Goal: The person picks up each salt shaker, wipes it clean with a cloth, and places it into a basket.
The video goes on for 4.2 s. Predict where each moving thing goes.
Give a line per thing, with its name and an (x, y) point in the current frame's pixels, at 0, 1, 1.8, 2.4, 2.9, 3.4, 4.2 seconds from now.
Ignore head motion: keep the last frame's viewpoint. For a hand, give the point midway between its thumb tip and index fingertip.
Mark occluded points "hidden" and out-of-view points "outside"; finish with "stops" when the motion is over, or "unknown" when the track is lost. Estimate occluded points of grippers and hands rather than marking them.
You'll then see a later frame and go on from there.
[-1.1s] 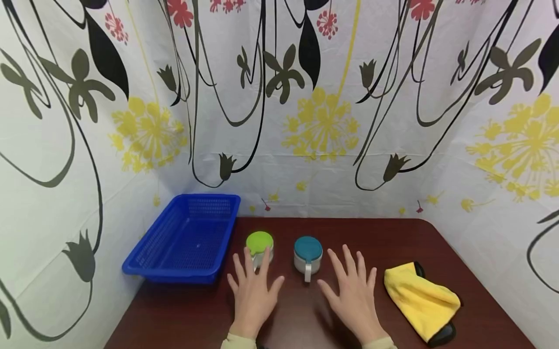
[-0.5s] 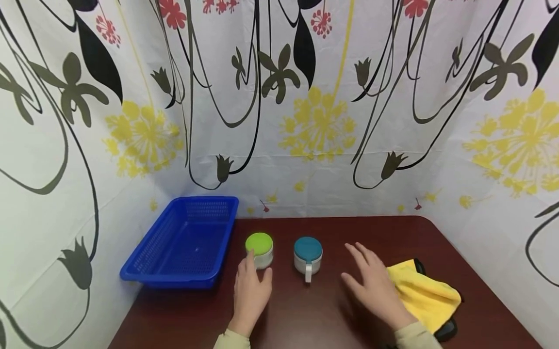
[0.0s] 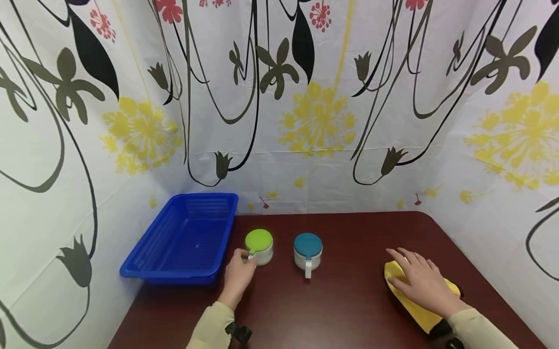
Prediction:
salt shaker with green lid: (259, 245) (260, 245) (262, 247) (261, 249) (269, 250) (277, 252) (278, 252)
yellow cleaning cloth: (419, 306) (411, 291) (399, 292) (375, 288) (349, 263) (324, 267) (304, 285)
left hand: (258, 256) (263, 254) (264, 256) (259, 261) (267, 263) (277, 267) (287, 271)
right hand: (392, 265) (404, 278) (392, 279) (368, 268) (352, 243) (324, 244) (296, 264)

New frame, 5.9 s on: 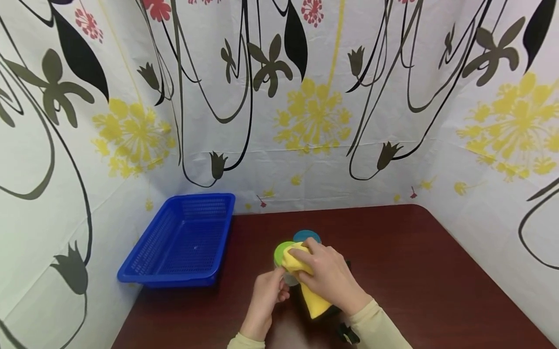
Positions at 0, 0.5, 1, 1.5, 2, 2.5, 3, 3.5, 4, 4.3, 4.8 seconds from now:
salt shaker with green lid: (281, 259) (282, 259) (295, 264) (295, 265) (291, 269) (298, 270) (297, 270) (298, 279) (300, 289) (303, 279) (303, 278)
yellow cleaning cloth: (307, 284) (309, 284) (320, 277) (320, 280) (313, 283) (318, 275) (318, 275) (314, 284) (313, 287) (320, 281) (321, 279)
left hand: (290, 278) (291, 280) (294, 280) (296, 280) (295, 282) (298, 283) (297, 285) (300, 288) (300, 291) (305, 292) (304, 292)
right hand: (298, 262) (300, 259) (313, 250) (307, 254) (300, 260) (308, 251) (308, 250) (299, 261) (297, 265) (306, 255) (309, 253)

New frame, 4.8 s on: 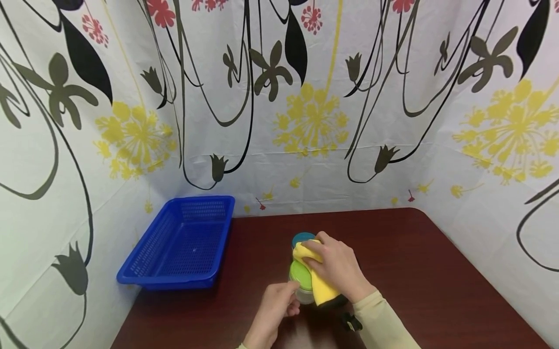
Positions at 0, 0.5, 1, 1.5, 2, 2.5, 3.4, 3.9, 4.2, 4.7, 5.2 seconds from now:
salt shaker with green lid: (301, 279) (300, 284) (299, 284) (298, 285) (303, 279) (297, 270) (283, 246) (281, 232) stops
yellow cleaning cloth: (319, 280) (314, 286) (309, 292) (311, 286) (318, 275) (319, 270) (304, 264) (301, 258) (301, 258) (297, 269) (300, 266)
left hand: (303, 292) (303, 294) (302, 297) (302, 295) (302, 291) (296, 283) (283, 257) (281, 247) (279, 244) (278, 237) (282, 242)
right hand: (307, 254) (298, 263) (290, 270) (295, 263) (307, 250) (309, 244) (299, 245) (296, 251) (294, 254) (291, 266) (294, 258)

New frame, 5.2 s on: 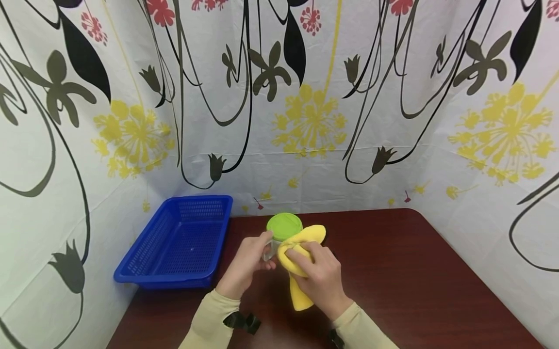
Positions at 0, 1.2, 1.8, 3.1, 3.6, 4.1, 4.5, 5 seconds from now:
right hand: (292, 257) (295, 261) (301, 255) (298, 260) (302, 256) (303, 250) (304, 251) (308, 255)

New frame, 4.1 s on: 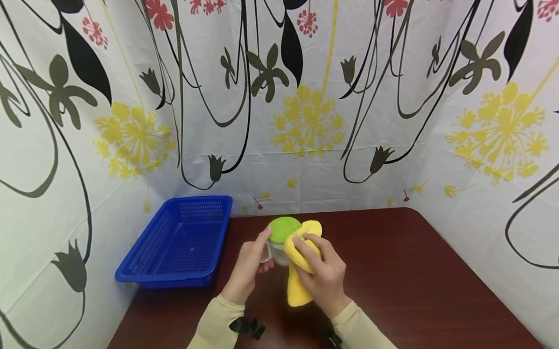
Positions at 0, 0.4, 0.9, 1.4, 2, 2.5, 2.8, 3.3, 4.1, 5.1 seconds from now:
salt shaker with green lid: (281, 238) (281, 238) (282, 237) (283, 240) (282, 245) (284, 243) (284, 243) (286, 247) (289, 252) (288, 252)
yellow cleaning cloth: (299, 263) (300, 262) (300, 271) (300, 273) (304, 273) (305, 272) (307, 272) (309, 273) (318, 266) (315, 266)
left hand: (277, 244) (276, 243) (271, 244) (273, 246) (274, 250) (274, 249) (274, 249) (276, 250) (278, 256) (277, 257)
right hand: (301, 248) (302, 249) (306, 253) (306, 254) (307, 245) (311, 243) (312, 243) (313, 243) (314, 237) (321, 235)

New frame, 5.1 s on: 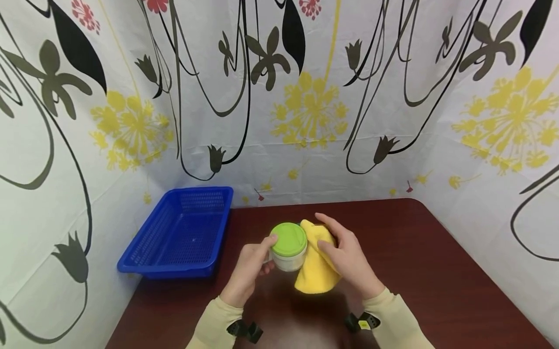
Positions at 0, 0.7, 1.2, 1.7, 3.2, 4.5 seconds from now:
salt shaker with green lid: (288, 245) (295, 257) (288, 251) (290, 251) (298, 259) (302, 270)
yellow cleaning cloth: (316, 260) (325, 265) (315, 262) (313, 263) (324, 266) (331, 268)
left hand: (277, 251) (282, 258) (277, 254) (278, 254) (284, 259) (291, 265)
right hand: (323, 228) (322, 237) (316, 239) (315, 241) (316, 241) (322, 244)

